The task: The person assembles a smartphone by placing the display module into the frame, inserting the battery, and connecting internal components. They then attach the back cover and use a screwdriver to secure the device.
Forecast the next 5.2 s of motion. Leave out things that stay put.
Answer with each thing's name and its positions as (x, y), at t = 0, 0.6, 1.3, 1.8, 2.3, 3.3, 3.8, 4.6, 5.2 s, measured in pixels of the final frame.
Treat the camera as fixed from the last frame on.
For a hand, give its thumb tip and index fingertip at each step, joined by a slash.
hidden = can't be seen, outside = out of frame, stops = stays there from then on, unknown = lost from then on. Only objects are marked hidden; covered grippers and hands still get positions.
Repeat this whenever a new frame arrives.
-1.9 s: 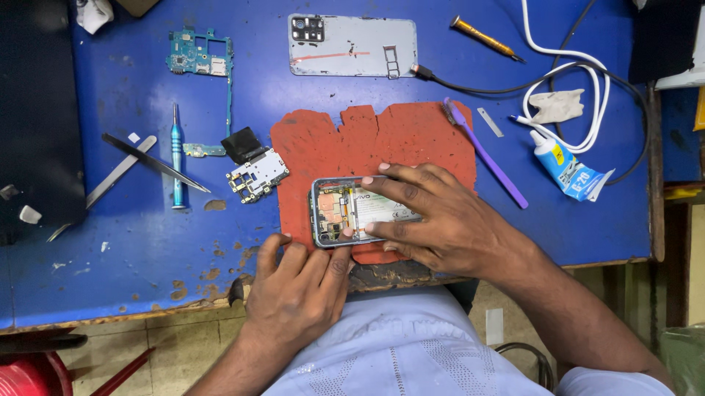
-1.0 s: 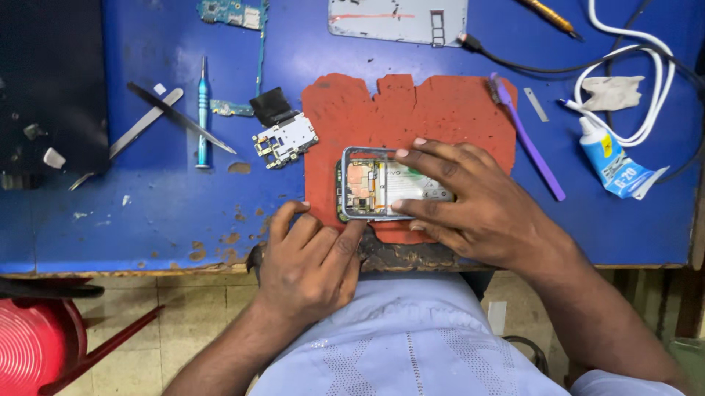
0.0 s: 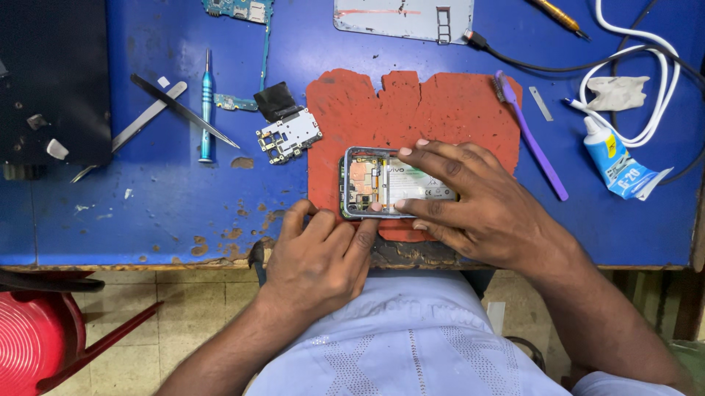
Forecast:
light blue phone mid-frame: (408, 184) (415, 176) (417, 174) (422, 175) (422, 171) (422, 168) (422, 168) (421, 169) (417, 176)
black and silver motherboard cover plate: (287, 131) (287, 131) (274, 131) (262, 132) (264, 129) (307, 152) (347, 189) (362, 197) (354, 191)
left hand: (364, 245)/(371, 206) (316, 195)/(319, 167) (296, 139)/(302, 126) (243, 105)/(233, 68) (267, 124)/(256, 117) (298, 174)/(283, 118) (327, 179)/(342, 147) (332, 192)/(362, 151) (349, 221)/(340, 133)
right hand: (418, 232)/(401, 209) (422, 225)/(412, 197) (418, 221)/(421, 183) (418, 223)/(422, 183) (420, 218)/(424, 182) (419, 215)/(433, 172) (419, 213)/(435, 172) (418, 214)/(435, 172) (418, 223)/(424, 186)

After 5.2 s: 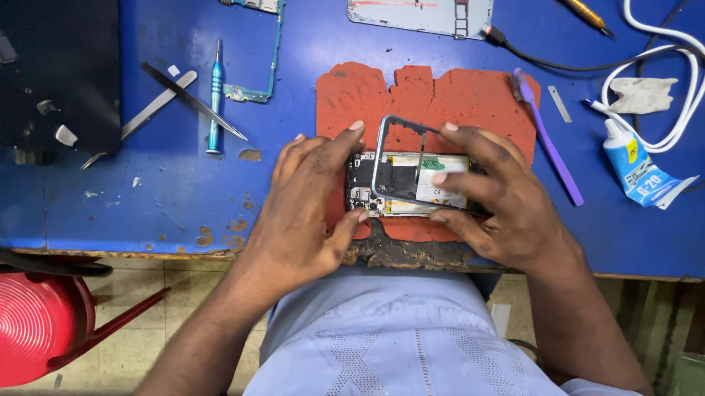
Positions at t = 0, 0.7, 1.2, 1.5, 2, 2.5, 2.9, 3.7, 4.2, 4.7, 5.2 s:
light blue phone mid-frame: (433, 169) (413, 183) (409, 184) (412, 182) (415, 184) (412, 183) (409, 186) (416, 184) (417, 182) (418, 182) (412, 200)
black and silver motherboard cover plate: (368, 183) (369, 182) (369, 182) (369, 182) (369, 182) (369, 182) (366, 184) (370, 186) (373, 184) (373, 184) (371, 206)
left hand: (361, 213)/(357, 122) (359, 227)/(339, 117) (356, 224)/(347, 126) (349, 221)/(356, 137) (349, 218)/(357, 146) (347, 217)/(355, 144) (356, 224)/(360, 138) (369, 224)/(356, 126) (361, 217)/(343, 135) (361, 214)/(337, 128) (371, 243)/(371, 162)
right hand: (431, 218)/(440, 180) (422, 228)/(391, 215) (421, 226)/(388, 213) (419, 232)/(384, 213) (418, 240)/(383, 216) (423, 234)/(390, 218) (428, 228)/(432, 139) (392, 229)/(390, 148) (390, 226)/(381, 147) (391, 225)/(381, 152) (388, 241)/(382, 172)

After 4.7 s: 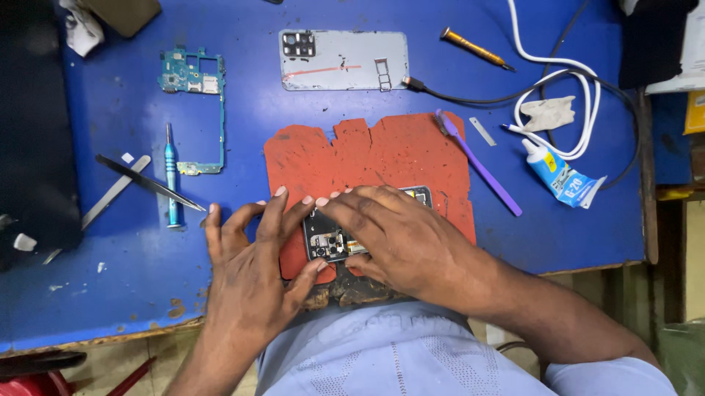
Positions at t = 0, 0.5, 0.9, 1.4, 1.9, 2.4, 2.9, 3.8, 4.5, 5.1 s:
black-screen Vivo smartphone: (367, 225) (363, 240) (362, 261) (368, 231) (394, 251) (396, 263) (398, 271) (401, 268) (430, 250) (456, 256)
light blue phone mid-frame: (367, 225) (364, 244) (363, 264) (366, 236) (393, 262) (396, 275) (400, 284) (404, 280) (432, 260) (466, 265)
black and silver motherboard cover plate: (325, 234) (326, 255) (329, 282) hidden hidden hidden hidden hidden hidden hidden
left hand: (321, 263)/(283, 190) (335, 290)/(318, 215) (331, 298)/(324, 245) (353, 269)/(340, 239) (365, 273)/(377, 262) (379, 284)/(385, 269) (388, 288)/(391, 280) (362, 283)/(399, 267) (415, 282)/(426, 256) (450, 283)/(463, 258)
right hand: (350, 269)/(327, 204) (351, 284)/(329, 223) (352, 311)/(332, 254) (391, 250)/(393, 224) (409, 267)/(425, 237) (403, 281)/(413, 260) (408, 285)/(421, 268) (413, 277)/(427, 268) (446, 264)/(461, 242) (467, 270)/(485, 247)

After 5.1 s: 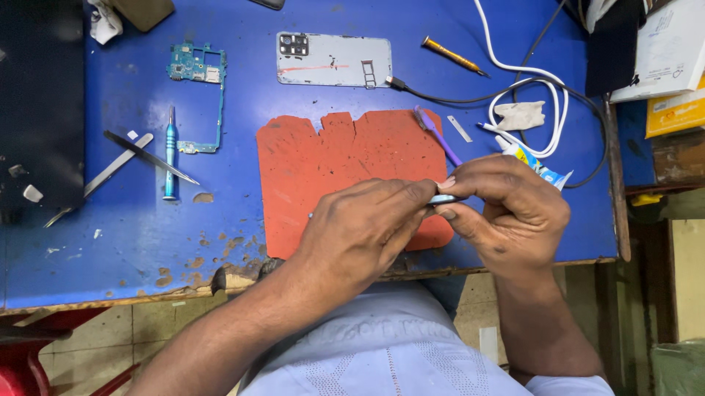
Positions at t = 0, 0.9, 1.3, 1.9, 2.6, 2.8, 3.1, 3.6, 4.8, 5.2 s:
black-screen Vivo smartphone: (433, 201) (412, 193) (404, 190) (370, 192) (371, 189) (379, 204) (388, 207) (393, 192) (379, 189) (372, 182)
light blue phone mid-frame: (438, 199) (412, 192) (404, 189) (370, 191) (371, 187) (379, 204) (388, 207) (393, 192) (379, 189) (372, 181)
left hand: (424, 215)/(434, 188) (404, 207)/(389, 200) (385, 205)/(388, 181) (355, 198)/(360, 177) (365, 197)/(365, 172) (361, 208)/(373, 183) (360, 214)/(381, 187) (366, 195)/(376, 165) (354, 198)/(364, 173) (354, 183)/(353, 167)
right hand: (440, 207)/(455, 183) (427, 200)/(436, 177) (441, 193)/(449, 178) (386, 197)/(391, 180) (404, 202)/(415, 170) (395, 214)/(408, 188) (400, 212)/(409, 193) (401, 206)/(414, 184) (397, 197)/(401, 179) (414, 192)/(423, 174)

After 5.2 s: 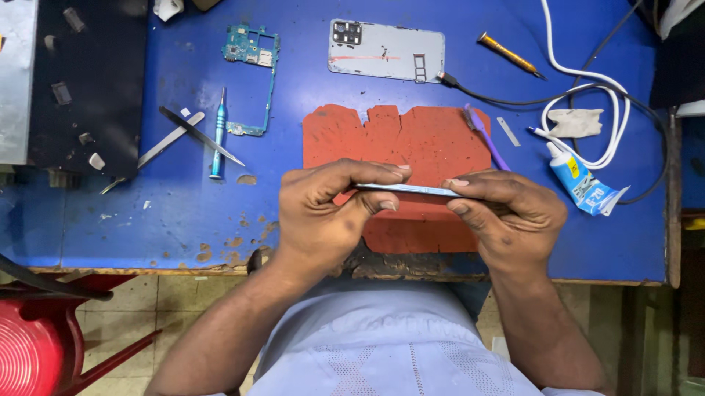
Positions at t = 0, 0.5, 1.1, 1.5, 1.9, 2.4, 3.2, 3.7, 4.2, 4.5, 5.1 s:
black-screen Vivo smartphone: (412, 190) (405, 201) (399, 193) (402, 188) (430, 78) (423, 104) (426, 107) (425, 110) (421, 110) stops
light blue phone mid-frame: (412, 189) (412, 177) (395, 163) (396, 157) (432, 34) (422, 69) (422, 73) (421, 75) (419, 75) stops
left hand: (395, 191)/(397, 176) (379, 181)/(384, 161) (369, 168)/(373, 152) (374, 159)/(379, 144) (409, 40)/(408, 31) (395, 73)/(400, 60) (398, 74)/(404, 65) (398, 78)/(403, 70) (396, 79)/(401, 71) (395, 81)/(398, 71) (394, 76)/(397, 67)
right hand: (452, 203)/(464, 186) (434, 198)/(440, 172) (384, 227)/(414, 163) (389, 223)/(417, 155) (420, 132)/(464, 48) (408, 148)/(445, 61) (408, 153)/(444, 71) stops

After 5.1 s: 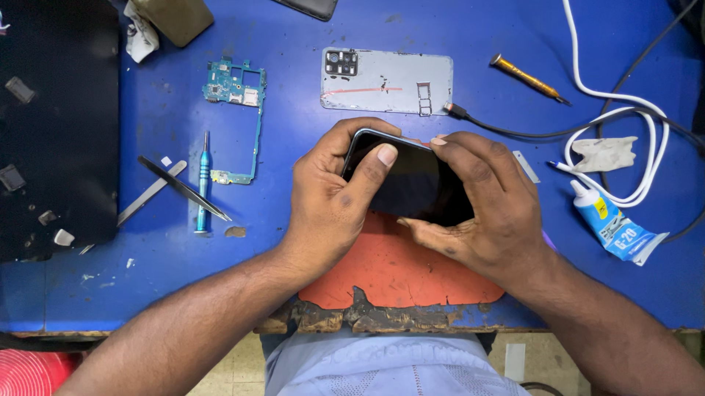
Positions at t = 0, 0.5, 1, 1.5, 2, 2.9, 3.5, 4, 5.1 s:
black-screen Vivo smartphone: (416, 180) (414, 178) (414, 178) (426, 153) (434, 152) (424, 174) (416, 184) (425, 149) (528, 87)
light blue phone mid-frame: (413, 143) (410, 141) (412, 140) (430, 121) (441, 138) (429, 162) (422, 165) (431, 114) (479, 88)
left hand: (388, 152)/(393, 136) (385, 149)/(392, 135) (385, 148)/(391, 134) (378, 123)/(382, 106) (405, 147)/(405, 118) (396, 170)/(401, 160) (412, 142)/(383, 150) (389, 150)/(392, 94) (424, 215)/(452, 144)
right hand: (403, 221)/(438, 146) (401, 222)/(436, 145) (405, 219)/(437, 143) (479, 160)/(471, 131) (482, 161)/(483, 136) (472, 174)/(474, 152) (464, 181)/(462, 157) (499, 145)/(477, 121) (510, 151)/(541, 94)

